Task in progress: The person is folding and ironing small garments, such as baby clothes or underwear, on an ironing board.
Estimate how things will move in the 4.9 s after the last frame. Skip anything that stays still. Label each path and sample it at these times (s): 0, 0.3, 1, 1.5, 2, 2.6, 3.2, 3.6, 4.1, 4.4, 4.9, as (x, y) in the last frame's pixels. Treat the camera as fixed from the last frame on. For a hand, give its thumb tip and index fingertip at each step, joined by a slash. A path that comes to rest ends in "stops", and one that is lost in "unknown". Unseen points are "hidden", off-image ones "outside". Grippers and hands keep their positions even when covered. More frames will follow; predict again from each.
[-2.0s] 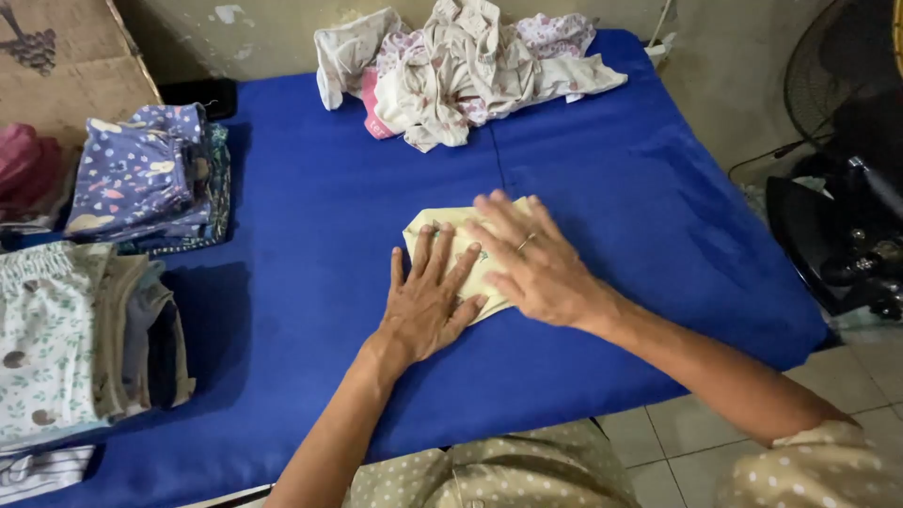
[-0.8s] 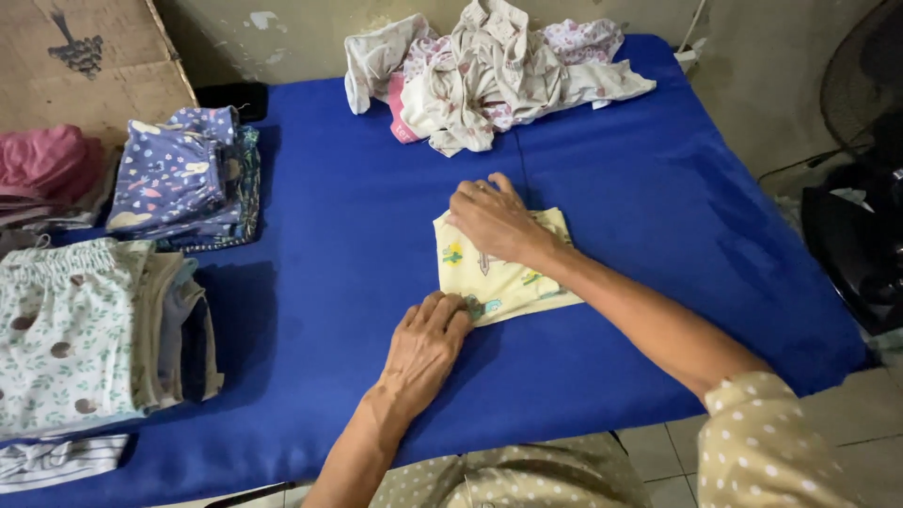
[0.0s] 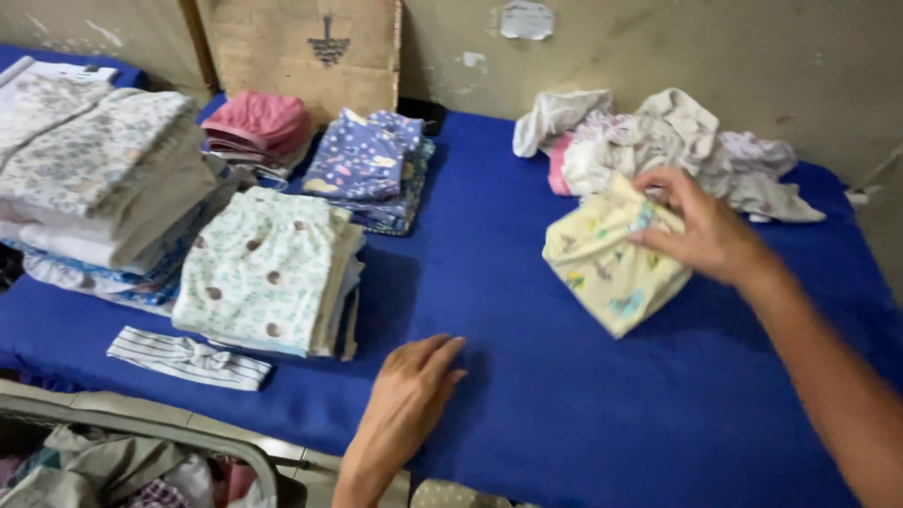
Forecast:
yellow printed baby shorts: (615, 257) (448, 128) (354, 161) stops
white leaf-print baby shorts: (261, 268) (261, 268) (261, 268) (261, 268) (261, 268) (240, 243) (238, 248) (246, 251) (243, 233) (244, 257) (261, 262)
left hand: (461, 373)/(460, 340) (421, 378)/(426, 353) (410, 368)/(414, 355) (404, 367)/(411, 348) (399, 377)/(398, 383) (401, 382)/(408, 363) (400, 385)/(408, 363) (394, 386)/(401, 363) (244, 346)/(213, 322) (245, 345)/(222, 308) (220, 320)/(207, 285)
right hand: (634, 240)/(638, 187) (459, 111)/(440, 53) (367, 124)/(330, 98) (321, 149)/(317, 122) (265, 378)/(218, 302) (245, 297)/(223, 268) (247, 310)/(228, 279) (276, 318)/(231, 278) (277, 277)/(244, 245) (260, 375)/(222, 271) (262, 352)/(229, 313)

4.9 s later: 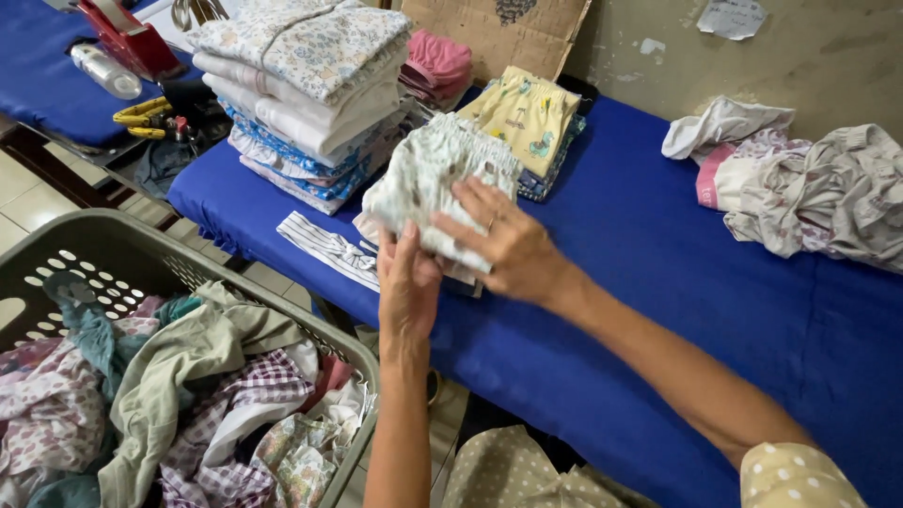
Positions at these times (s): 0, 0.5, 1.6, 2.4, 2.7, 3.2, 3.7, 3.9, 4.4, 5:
white leaf-print baby shorts: (444, 183) (560, 235) (607, 320) (608, 321) (609, 322) (613, 315) (624, 277) (620, 282) (624, 275) (827, 284)
cream bear-print shorts bundle: hidden hidden hidden hidden hidden hidden (623, 332) (621, 346) (643, 332) (643, 332)
pale pink printed baby shorts: (423, 252) (423, 252) (423, 252) (449, 180) (443, 174) (434, 211) stops
left hand: (410, 223)/(393, 190) (501, 257)/(496, 225) (464, 293)/(476, 239) (423, 207)/(429, 206) (410, 207)/(414, 194) (512, 300)/(534, 278) (571, 294)/(584, 269) (570, 283)/(581, 269) (569, 265)/(569, 240) (601, 286)/(610, 266)
right hand: (442, 260)/(426, 217) (710, 230)/(688, 182) (658, 289)/(653, 251) (673, 293)/(658, 259) (674, 294)/(659, 260) (681, 293)/(690, 249) (665, 306)/(632, 286) (665, 300)/(650, 315) (658, 309)/(657, 279) (841, 345)/(860, 321)

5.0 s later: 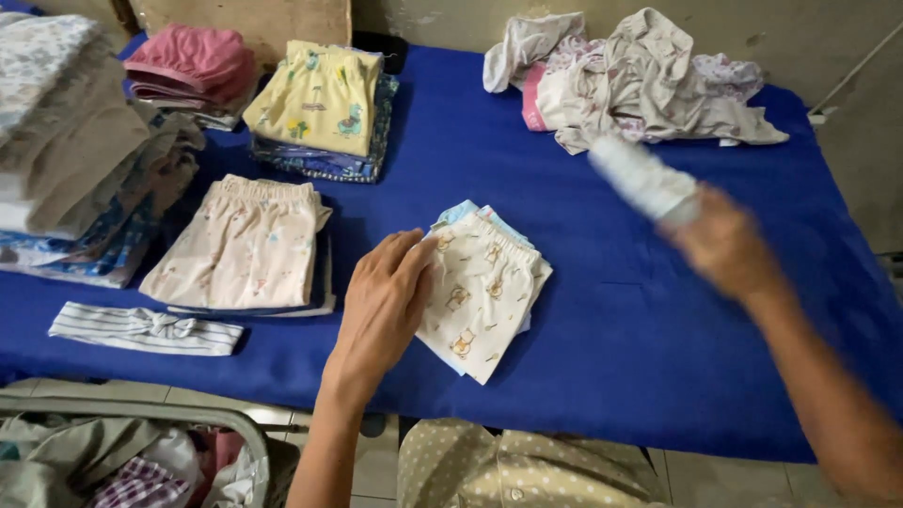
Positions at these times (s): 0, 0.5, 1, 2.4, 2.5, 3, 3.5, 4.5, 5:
white leaf-print baby shorts: (642, 181) (646, 239) (646, 239) (646, 239) (646, 239) (629, 245) (664, 210) (464, 284) (466, 295)
cream bear-print shorts bundle: (480, 294) (482, 288) (499, 259) (475, 292) (475, 292) (475, 292) (475, 292) hidden hidden
left hand: (431, 267)/(435, 241) (457, 253)/(465, 214) (440, 316)/(457, 275) (490, 245)/(490, 169) (490, 241)/(488, 192) (495, 245)/(495, 189) (429, 260)/(426, 211) (370, 261)/(385, 239) (411, 291)/(401, 251)
right hand: (667, 232)/(675, 205) (537, 269)/(533, 241) (464, 351)/(466, 358) (561, 224)/(551, 213) (589, 213)/(581, 202) (651, 227)/(680, 212) (678, 181)/(678, 127) (475, 224)/(472, 176) (487, 255)/(497, 239)

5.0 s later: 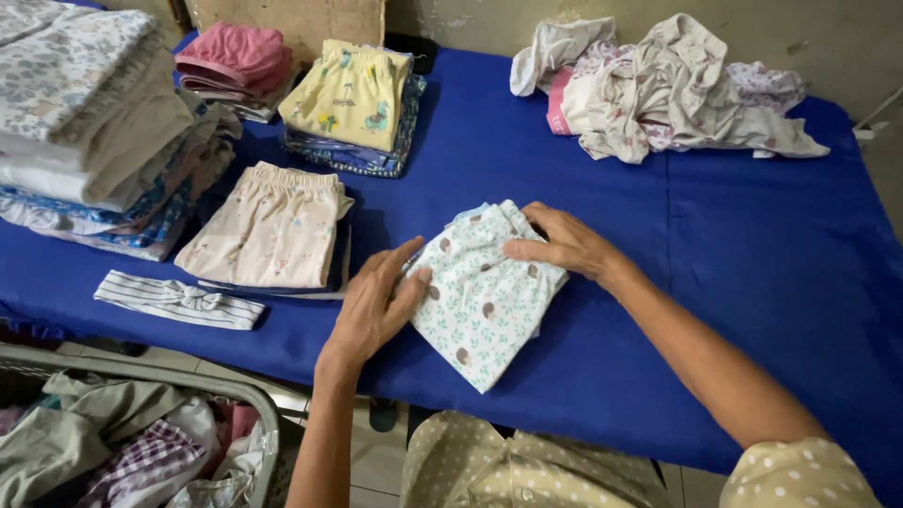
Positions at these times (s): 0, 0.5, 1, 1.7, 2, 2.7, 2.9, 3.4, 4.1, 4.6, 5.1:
white leaf-print baby shorts: (483, 289) (436, 233) (264, 209) (278, 216) stops
cream baby pants with pink print: (677, 90) (677, 90) (677, 90) (677, 90) (689, 85) (794, 222) (763, 308) (733, 303) (704, 281) (706, 280) (728, 110)
left hand: (428, 279)/(421, 241) (355, 261)/(343, 205) (160, 221)/(185, 226) (231, 179)/(209, 125) (320, 189)/(304, 142) (591, 256)/(610, 201) (645, 320)/(661, 285) (731, 347)/(781, 341) (611, 212)/(590, 206) (626, 262)/(619, 256) outside
right hand: (505, 250)/(516, 236) (439, 169)/(429, 139) (240, 150)/(284, 151) (379, 113)/(369, 110) (567, 107)/(577, 83) outside (894, 254)/(873, 239) (892, 369)/outside outside outside outside

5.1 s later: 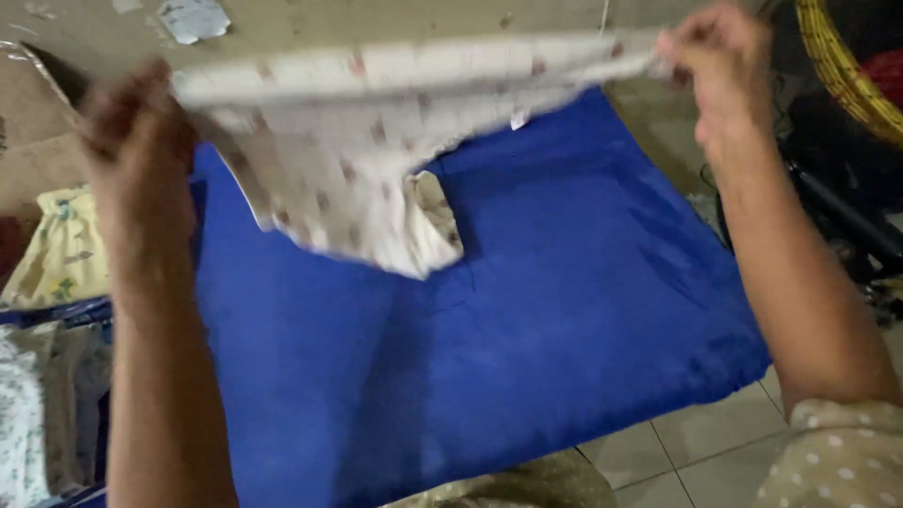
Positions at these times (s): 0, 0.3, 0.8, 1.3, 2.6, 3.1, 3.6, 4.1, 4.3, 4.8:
cream baby pants with pink print: (381, 141) (323, 122) (368, 282) (361, 290) (372, 300) (374, 300) (366, 303) (314, 305) (304, 301) (311, 267)
black iron with yellow hose: (840, 233) (840, 233) (840, 233) (840, 233) (840, 233) (794, 241) (721, 250) (349, 298) (330, 329) (296, 384)
left hand: (168, 77)/(176, 86) (150, 134)/(140, 167) (279, 331)/(281, 317) (269, 346)/(269, 347) (291, 373)/(289, 335) (277, 326)/(262, 322) (269, 318)/(274, 335) (249, 329)/(240, 323) (248, 334)/(236, 326) (230, 325)/(225, 311)
right hand: (661, 38)/(681, 37) (626, 46)/(639, 25) (590, 247)/(590, 236) (577, 254)/(573, 251) (635, 236)/(629, 193) (775, 161)/(785, 179) (706, 195)/(697, 182) (305, 280)/(337, 254) (292, 308)/(318, 285) (248, 380)/(262, 351)

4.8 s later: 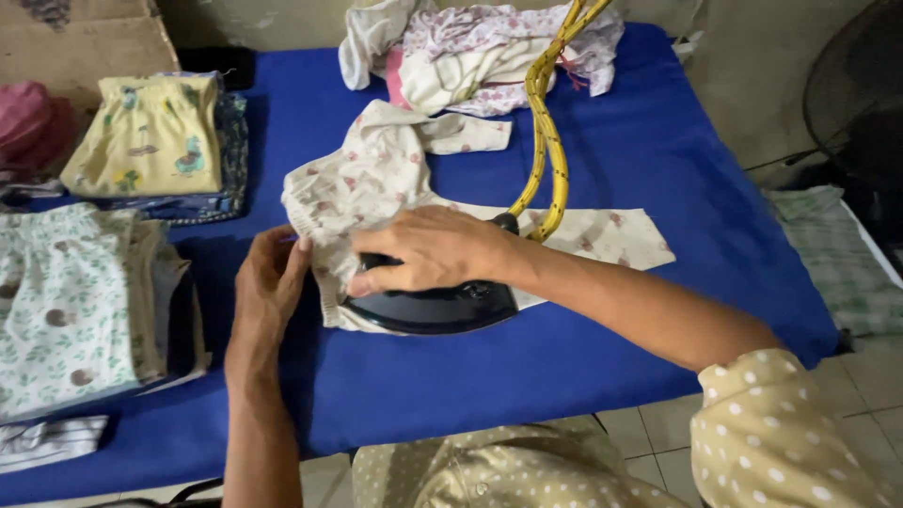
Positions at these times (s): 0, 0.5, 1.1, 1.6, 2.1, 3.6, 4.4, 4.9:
cream baby pants with pink print: (388, 198) (415, 246) (419, 253) (296, 354) (412, 288) (410, 277) (409, 273) (420, 271)
black iron with yellow hose: (435, 294) (656, 243) (695, 154) stops
left hand: (311, 241)/(298, 229) (316, 249)/(288, 214) (323, 245)/(326, 200) (16, 445)/(51, 366) (276, 251)/(267, 223) (312, 192)/(303, 189) (312, 201)/(307, 205) (299, 173)/(301, 179)
right hand: (355, 290)/(356, 268) (604, 190)/(613, 191) (554, 122)/(548, 96) (474, 238)/(476, 227) (635, 214)/(638, 196) (631, 220)/(647, 244) (641, 215)/(648, 196) (682, 211)/(699, 175)

